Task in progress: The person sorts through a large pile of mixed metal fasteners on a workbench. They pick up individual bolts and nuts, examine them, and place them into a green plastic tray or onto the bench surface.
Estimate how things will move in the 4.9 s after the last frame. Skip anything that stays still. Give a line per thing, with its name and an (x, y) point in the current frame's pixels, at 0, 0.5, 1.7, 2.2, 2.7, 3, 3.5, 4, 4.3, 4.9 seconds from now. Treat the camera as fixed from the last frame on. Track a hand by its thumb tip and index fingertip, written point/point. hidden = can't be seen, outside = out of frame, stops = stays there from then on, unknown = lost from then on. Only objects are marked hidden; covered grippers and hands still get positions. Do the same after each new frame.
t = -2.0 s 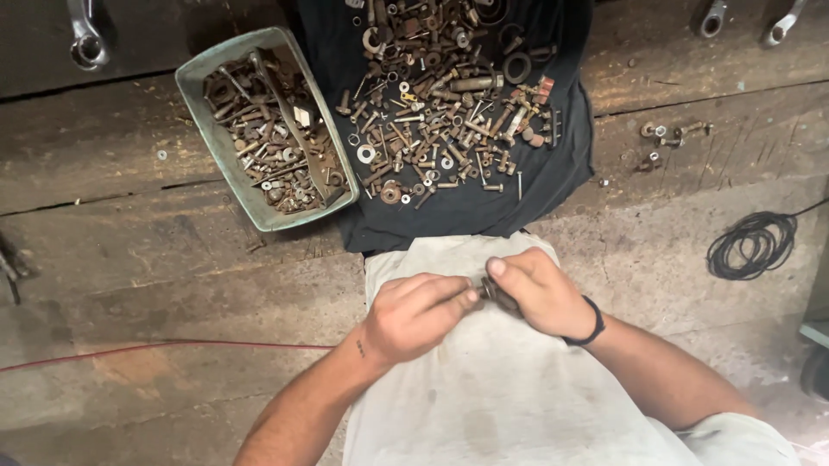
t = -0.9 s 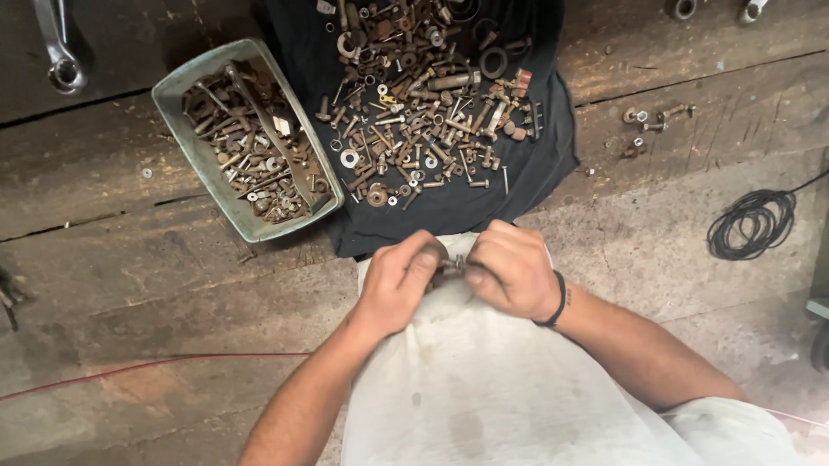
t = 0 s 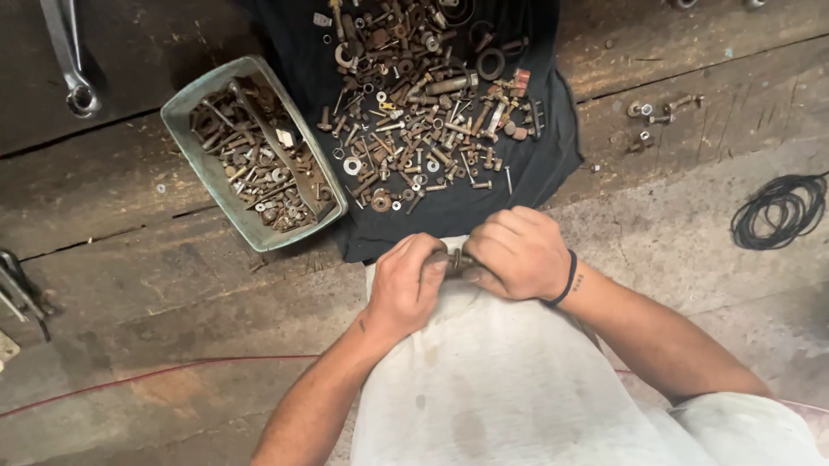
dark bolt with washers and nut: (457, 263) (454, 253) (466, 261) (468, 267) (470, 277) (472, 278) (486, 273) (527, 244) (593, 219) (675, 206)
left hand: (439, 258)/(445, 255) (434, 258)/(441, 248) (444, 266)/(452, 259) (449, 271)/(455, 262) (457, 285)/(460, 268) (460, 280)/(463, 270) (469, 283)/(476, 266) (540, 253)/(533, 239) (595, 225)/(592, 210) (678, 217)/(678, 198)
right hand: (463, 272)/(468, 249) (461, 264)/(466, 243) (481, 240)/(490, 270) (475, 242)/(498, 287) (481, 273)/(483, 278) (489, 272)/(484, 272) (495, 284)/(490, 263) (548, 235)/(522, 237) (608, 228)/(609, 202) (705, 215)/(698, 189)

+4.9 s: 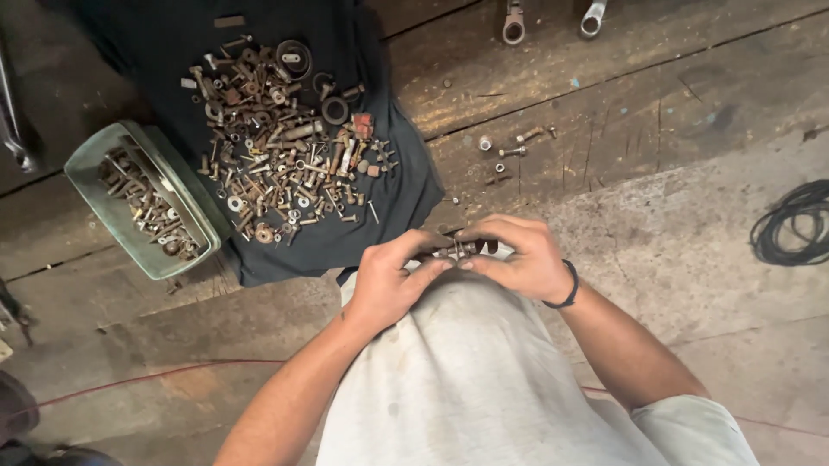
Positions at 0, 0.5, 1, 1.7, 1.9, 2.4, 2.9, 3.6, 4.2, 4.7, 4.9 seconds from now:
dark bolt with washers and nut: (457, 250) (597, 156) (620, 140) stops
short rusty bolt: (497, 180) (497, 180) (497, 180) (513, 186) (518, 188) (429, 242) (422, 237) (409, 216) (446, 173) (440, 180) (440, 180)
long brownish bolt: (530, 135) (530, 135) (530, 135) (530, 135) (530, 135) (530, 135) (530, 135) (530, 135) (535, 137) (420, 255) (392, 261)
left hand: (449, 262)/(445, 244) (449, 255)/(450, 234) (418, 267)/(419, 251) (415, 284)/(415, 267) (417, 280)/(418, 262) (425, 250)/(429, 233) (419, 258)/(412, 242) (417, 238)/(414, 228) (447, 214)/(446, 189) (404, 262)/(405, 254) (373, 268)/(381, 263)
right hand: (460, 262)/(461, 236) (598, 158)/(610, 144) (544, 156)/(551, 142) (496, 188)/(510, 174) (506, 194)/(512, 178) (434, 247)/(424, 236) (427, 250)/(428, 238) (468, 200)/(478, 189) (532, 147)/(545, 128) (414, 274)/(423, 246) (380, 282)/(397, 253)

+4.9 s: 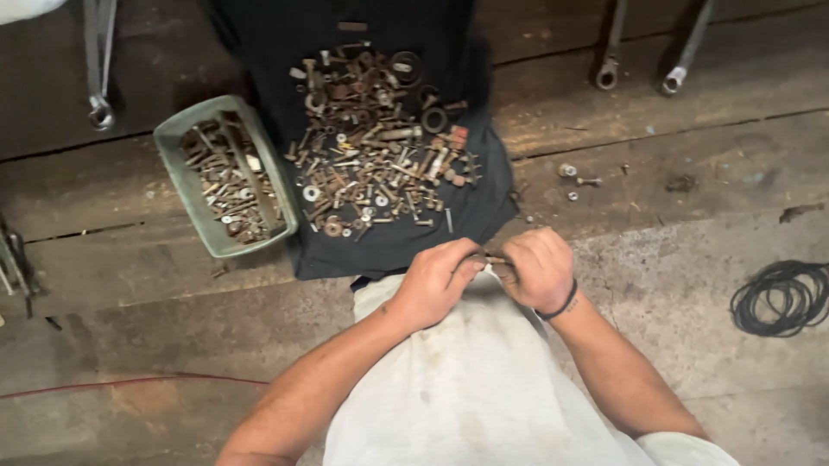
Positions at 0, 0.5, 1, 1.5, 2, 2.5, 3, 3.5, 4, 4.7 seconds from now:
long brownish bolt: (491, 259) (412, 271) (376, 268) (373, 260) (389, 264) (384, 265) (378, 260) (381, 264) (371, 263) (381, 263)
left hand: (481, 261)/(484, 258) (403, 279)/(400, 278) (368, 248)/(361, 285) (368, 239)/(361, 279) (368, 269)/(376, 262) (367, 272)/(378, 262) (369, 265)/(373, 260) (368, 253)/(369, 279) (353, 258)/(363, 279) (372, 255)/(379, 279)
right hand: (491, 273)/(501, 250) (424, 267)/(423, 277) (375, 276)/(375, 259) (377, 270)/(372, 266) (405, 240)/(411, 291) (378, 268)/(393, 261) (391, 247)/(394, 272) (383, 271)/(387, 259) (364, 264)/(370, 254) (371, 275)/(385, 253)

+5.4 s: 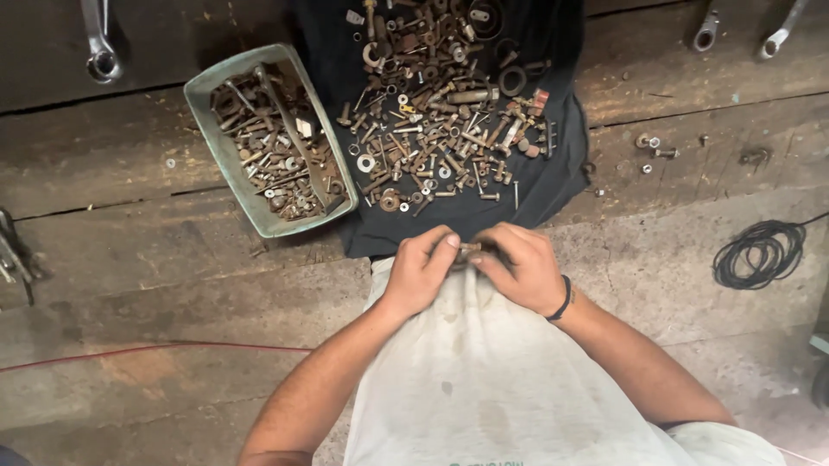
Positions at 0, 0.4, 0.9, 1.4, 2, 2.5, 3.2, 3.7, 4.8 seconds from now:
long brownish bolt: (469, 249) (452, 225) (396, 201) (399, 198) (427, 180) (428, 202) (408, 201) (403, 204) (428, 179)
left hand: (454, 235)/(461, 251) (434, 230)/(446, 227) (378, 186)/(399, 203) (384, 178)/(404, 193) (430, 187)/(434, 174) (417, 197)/(442, 215) (402, 192)/(417, 207) (393, 190)/(405, 208) (413, 167)/(433, 181)
right hand: (472, 254)/(474, 242) (456, 223)/(452, 208) (428, 118)/(424, 106) (426, 94)/(434, 81) (433, 186)/(439, 180) (418, 208)/(420, 189) (505, 163)/(508, 145) (460, 99)/(483, 62) (443, 172)/(445, 157)

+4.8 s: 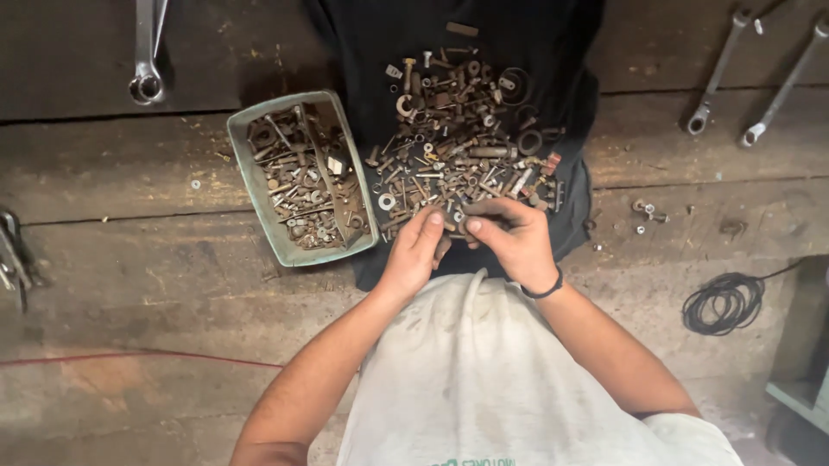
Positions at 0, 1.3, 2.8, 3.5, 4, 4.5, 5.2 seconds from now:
long brownish bolt: (449, 225) (448, 229) (445, 232) (455, 240) (471, 241) (477, 248) (506, 272)
left hand: (437, 213)/(453, 227) (435, 222)/(453, 230) (427, 210)/(456, 217) (441, 227)/(462, 227) (465, 255)/(450, 242) (472, 261)/(458, 246) (496, 281)/(483, 264)
right hand: (467, 223)/(469, 209) (445, 232)/(453, 216) (456, 257)/(454, 240) (461, 256)/(460, 245) (483, 249)/(484, 237) (504, 229)/(495, 278) (549, 312)/(524, 261)

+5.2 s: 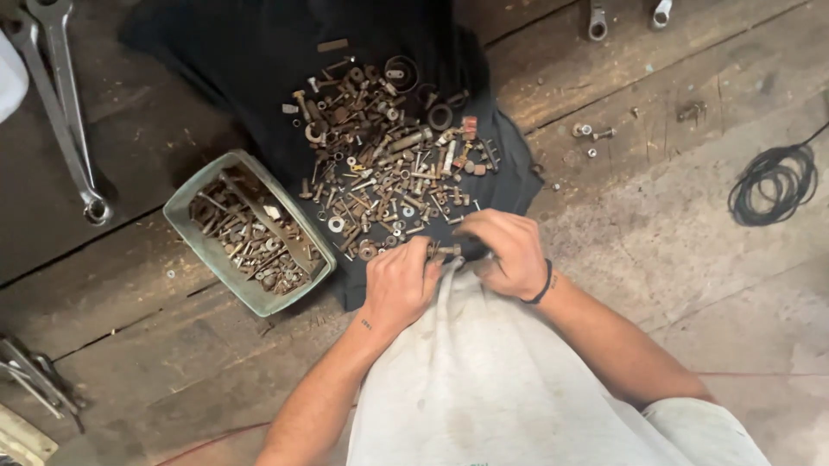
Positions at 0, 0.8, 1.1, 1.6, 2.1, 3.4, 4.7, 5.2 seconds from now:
long brownish bolt: (446, 250) (528, 250) (546, 245) (601, 190) (650, 140) (639, 159) (684, 103) (684, 103)
silver bolt: (604, 133) (604, 133) (604, 133) (604, 133) (604, 133) (558, 180) (602, 199) (576, 225)
silver flange nut: (583, 129) (583, 129) (583, 129) (583, 129) (578, 130) hidden (633, 192) (607, 217)
left hand: (439, 262)/(429, 250) (526, 257)/(508, 251) (550, 253)/(528, 254) (583, 180)/(572, 151) (582, 140)/(574, 128) (574, 175)/(576, 180) (621, 202)/(603, 198) (589, 229)/(576, 221)
right hand: (481, 274)/(457, 233) (545, 238)/(530, 250) (560, 235)/(542, 238) (633, 155)/(652, 157) (677, 131)/(684, 141) (620, 176)/(629, 158) (637, 194)/(621, 189) (622, 227)/(593, 209)

